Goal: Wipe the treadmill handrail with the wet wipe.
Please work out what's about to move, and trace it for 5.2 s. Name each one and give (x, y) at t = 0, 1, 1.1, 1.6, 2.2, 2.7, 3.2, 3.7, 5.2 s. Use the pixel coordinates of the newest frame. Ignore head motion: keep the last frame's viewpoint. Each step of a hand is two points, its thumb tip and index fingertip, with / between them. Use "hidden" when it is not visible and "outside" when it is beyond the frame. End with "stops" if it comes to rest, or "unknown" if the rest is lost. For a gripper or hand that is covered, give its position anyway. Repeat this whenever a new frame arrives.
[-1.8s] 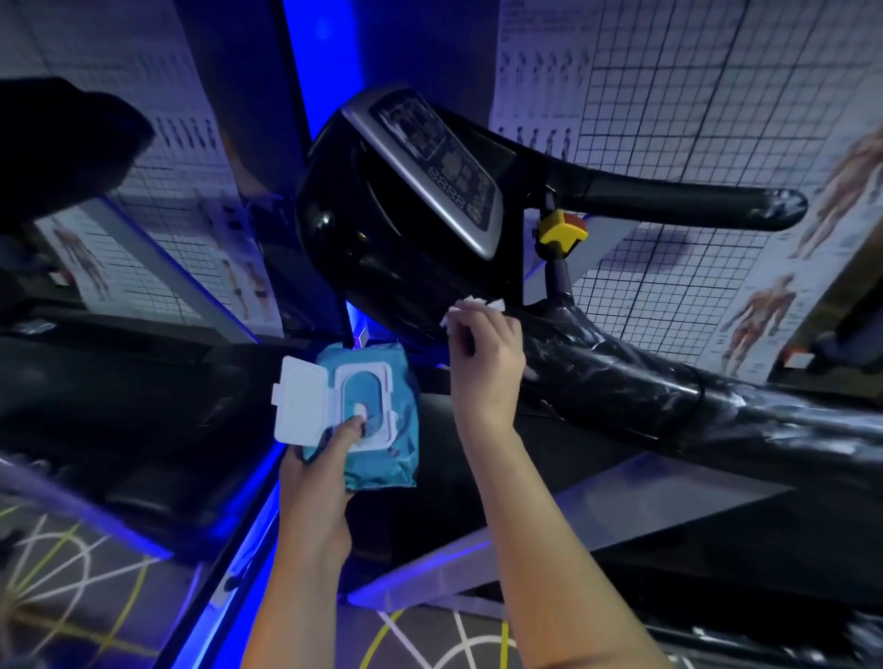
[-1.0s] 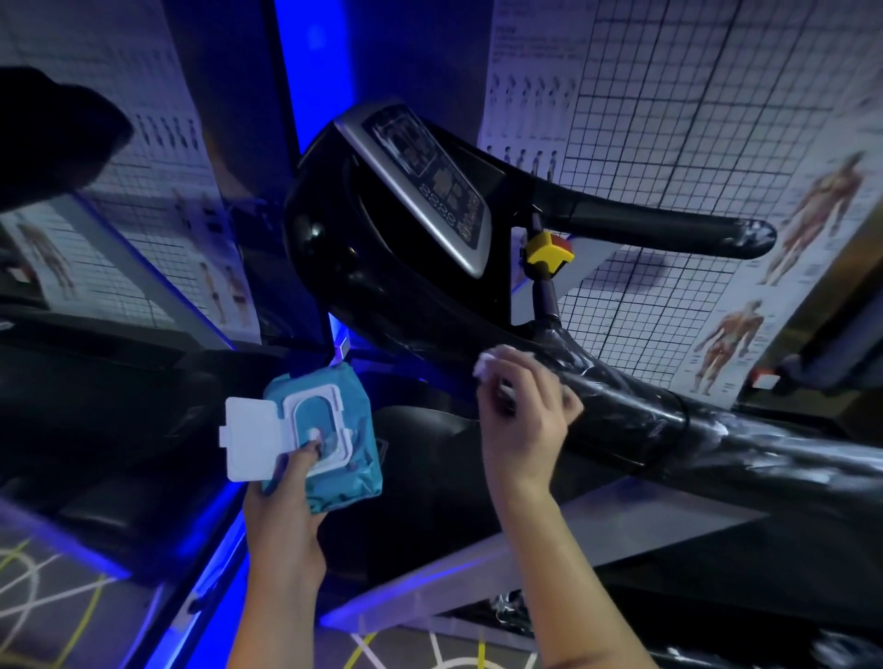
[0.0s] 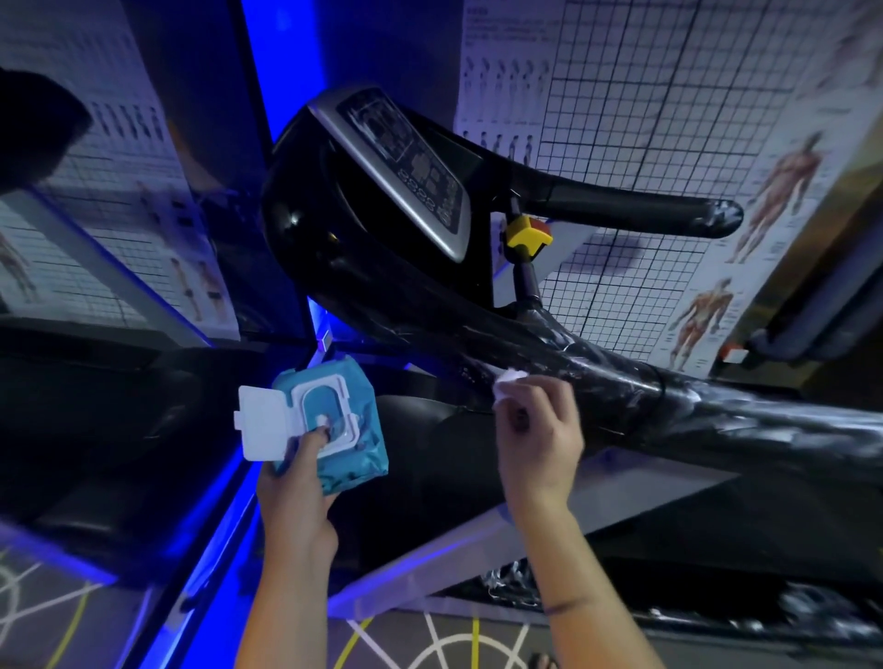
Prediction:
teal wet wipe pack: (328, 423) (325, 427) (332, 427) (329, 426) (345, 424) (297, 432) (331, 423) (370, 434) (333, 435)
crumpled white wet wipe: (509, 382) (552, 409) (544, 403) (461, 352) (563, 402) (424, 374) (483, 378) (552, 406) (458, 325)
left hand: (325, 423)/(300, 410) (321, 427)/(301, 414) (328, 428)/(308, 415) (325, 427)/(306, 413) (343, 425)/(321, 413) (294, 433)/(276, 422) (330, 423)/(307, 412) (369, 437)/(344, 421) (333, 431)/(310, 422)
right hand: (513, 402)/(503, 391) (541, 431)/(539, 413) (532, 428)/(532, 411) (454, 373)/(451, 356) (549, 421)/(551, 406) (434, 378)/(428, 375) (490, 388)/(485, 369) (560, 414)/(553, 399) (453, 331)/(460, 330)

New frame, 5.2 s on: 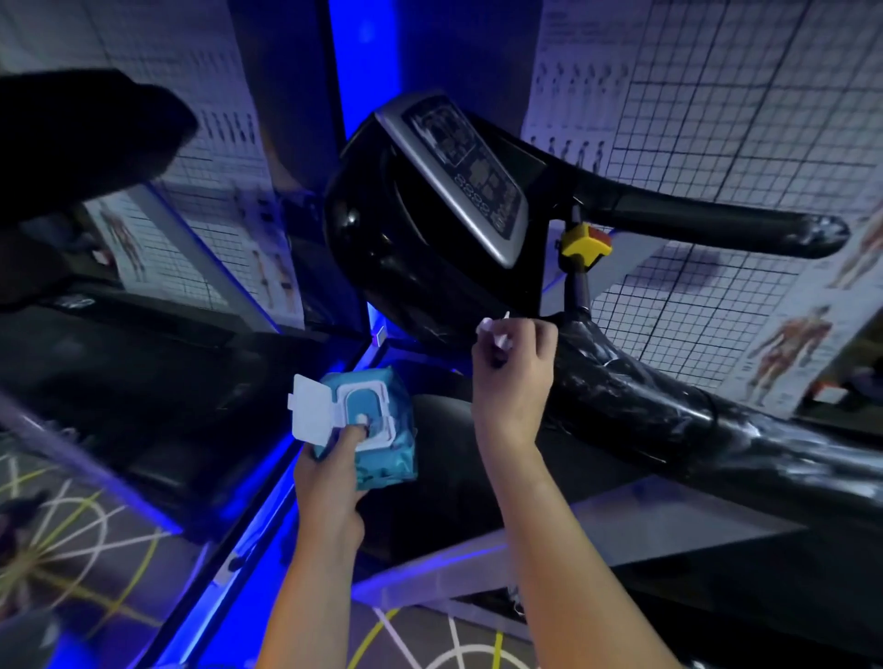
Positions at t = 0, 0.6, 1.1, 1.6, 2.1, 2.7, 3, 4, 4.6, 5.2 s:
teal wet wipe pack: (366, 425) (443, 436) (447, 448) (396, 465) (350, 414) (499, 236) (527, 224) (551, 236) (537, 232) (530, 233)
crumpled white wet wipe: (494, 331) (639, 406) (658, 430) (543, 371) (618, 402) (724, 437) (644, 379) (641, 375) (614, 311) (575, 310)
left hand: (365, 421)/(346, 410) (442, 434)/(422, 416) (445, 447)/(428, 434) (391, 462)/(374, 447) (339, 428)/(301, 410) (499, 245)/(462, 224) (527, 228)/(482, 196) (544, 244)/(522, 211) (531, 241)/(505, 207) (527, 247)/(500, 210)
right hand: (489, 337)/(495, 336) (635, 413)/(644, 421) (658, 439)/(678, 413) (544, 387)/(556, 382) (623, 424)/(632, 421) (717, 453)/(733, 435) (644, 388)/(635, 371) (636, 389)/(632, 377) (612, 325)/(612, 308) (583, 313)/(570, 295)

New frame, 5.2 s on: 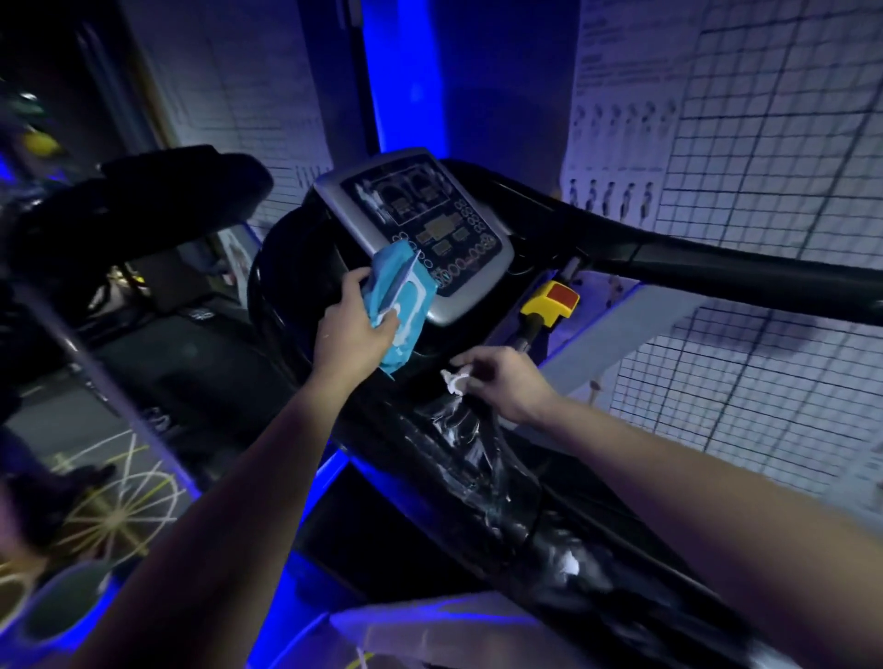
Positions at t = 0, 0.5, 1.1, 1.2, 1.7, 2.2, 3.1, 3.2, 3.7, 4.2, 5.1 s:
crumpled white wet wipe: (457, 381) (443, 407) (453, 393) (445, 399) (475, 394) (479, 393) (468, 394) (465, 397) (487, 457) (484, 425) (527, 461)
right hand: (463, 385)/(455, 364) (448, 413)/(438, 396) (459, 399)/(450, 388) (449, 403)/(439, 396) (482, 390)/(475, 390) (487, 394)/(482, 393) (486, 391)/(465, 388) (480, 400)/(461, 392) (489, 460)/(473, 459) (493, 426)/(479, 425) (531, 477)/(523, 474)

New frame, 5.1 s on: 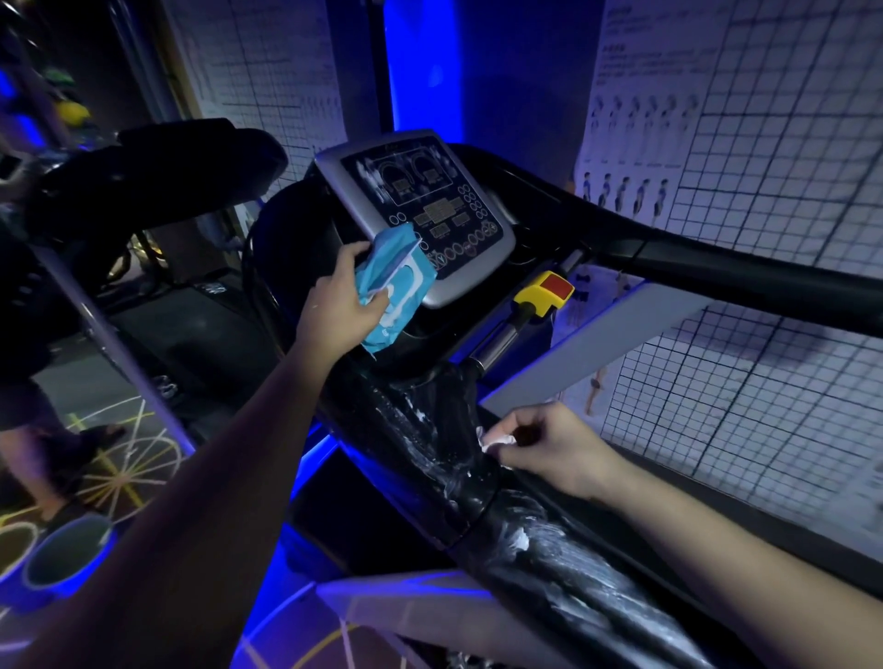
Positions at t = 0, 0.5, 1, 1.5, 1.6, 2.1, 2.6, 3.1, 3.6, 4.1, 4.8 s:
teal wet wipe pack: (396, 283) (392, 275) (397, 278) (399, 281) (398, 281) (393, 275) (392, 272) (390, 271) (357, 277) (321, 286) (281, 335)
crumpled white wet wipe: (494, 440) (465, 371) (435, 401) (380, 446) (422, 379) (391, 383) (422, 374) (369, 415) (449, 378) (397, 376) (407, 400)
left hand: (383, 291)/(363, 245) (378, 288)/(353, 243) (382, 296)/(367, 246) (383, 301)/(373, 251) (383, 301)/(373, 251) (379, 296)/(367, 249) (377, 295)/(363, 248) (378, 294)/(363, 248) (342, 276)/(319, 247) (305, 282)/(268, 245) (265, 335)/(238, 310)
right hand: (497, 456)/(488, 452) (462, 375)/(464, 375) (435, 406)/(431, 402) (394, 450)/(389, 453) (432, 389)/(426, 389) (407, 381)/(390, 382) (438, 371)/(422, 368) (370, 426)/(368, 424) (459, 392)/(454, 384) (401, 380)/(398, 379) (411, 403)/(395, 399)

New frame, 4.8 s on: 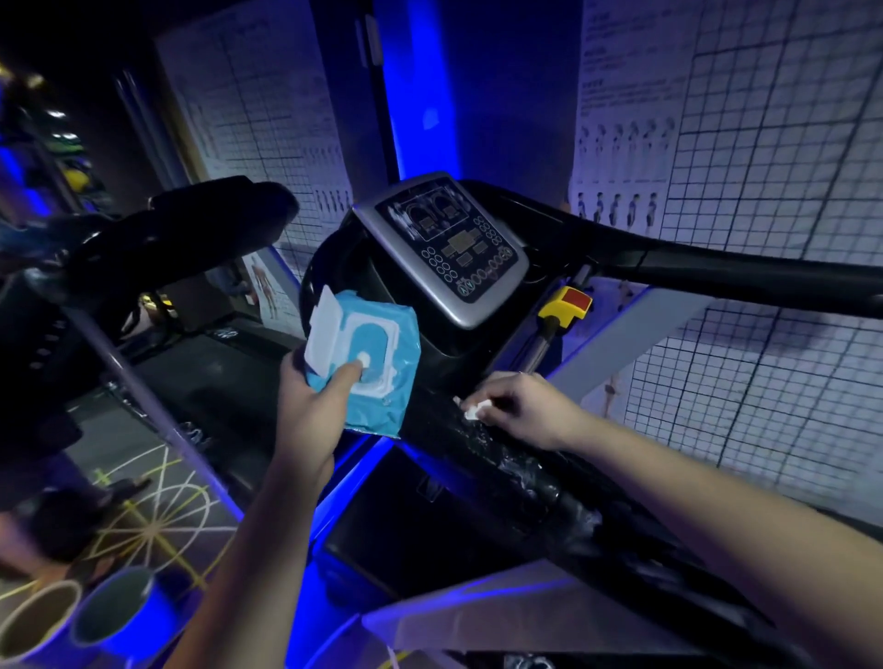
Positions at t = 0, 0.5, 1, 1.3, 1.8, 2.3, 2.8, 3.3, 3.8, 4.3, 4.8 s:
teal wet wipe pack: (368, 361) (361, 427) (377, 436) (351, 429) (362, 432) (364, 432) (376, 428) (384, 435) (374, 430) (373, 434) (352, 429)
crumpled white wet wipe: (475, 408) (494, 418) (518, 446) (538, 465) (546, 489) (548, 466) (623, 461) (507, 485) (478, 474) (553, 445) (482, 386)
left hand: (357, 362)/(330, 343) (355, 430)/(325, 412) (368, 442)/(346, 422) (341, 439)/(317, 413) (353, 442)/(324, 416) (357, 444)/(330, 418) (368, 442)/(340, 419) (377, 446)/(350, 423) (368, 442)/(337, 418) (366, 443)/(335, 421) (345, 439)/(316, 417)
right hand: (479, 411)/(464, 409) (498, 435)/(480, 424) (521, 475)/(511, 451) (541, 503)/(531, 473) (553, 524)/(545, 495) (552, 495)/(540, 473) (623, 466)/(619, 458) (514, 510)/(501, 491) (498, 510)/(473, 493) (553, 447)/(545, 438) (486, 389)/(477, 382)

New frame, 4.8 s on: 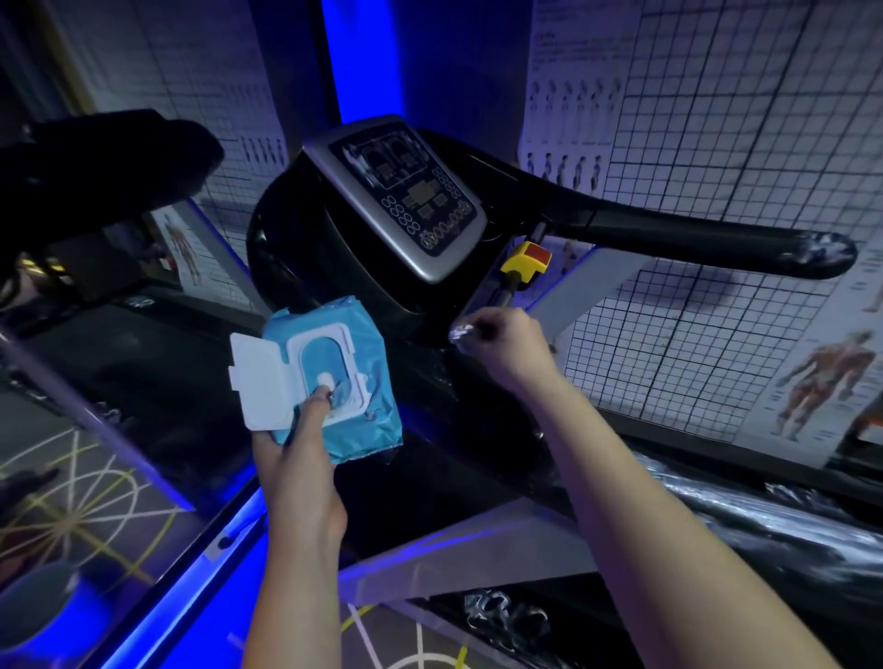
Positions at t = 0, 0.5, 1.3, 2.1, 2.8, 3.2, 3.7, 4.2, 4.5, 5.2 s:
teal wet wipe pack: (331, 381) (294, 395) (400, 452) (432, 474) (478, 566) (491, 628) (456, 536) (385, 486) (391, 474) (473, 563)
crumpled white wet wipe: (462, 334) (482, 391) (593, 554) (650, 461) (617, 429) (618, 453) (548, 449) (658, 497) (593, 484) outside
left hand: (326, 391)/(289, 370) (286, 403)/(252, 379) (390, 456)/(370, 426) (420, 480)/(385, 446) (475, 581)/(430, 551) (488, 642)/(449, 618) (450, 550)/(410, 530) (379, 499)/(346, 479) (379, 489)/(339, 459) (454, 569)/(438, 519)
right hand: (466, 336)/(457, 330) (491, 386)/(479, 370) (587, 553)/(595, 538) (659, 474)/(649, 464) (645, 432)/(645, 440) (652, 459)/(649, 473) (578, 477)/(554, 459) (689, 532)/(681, 504) (622, 519)/(603, 490) outside

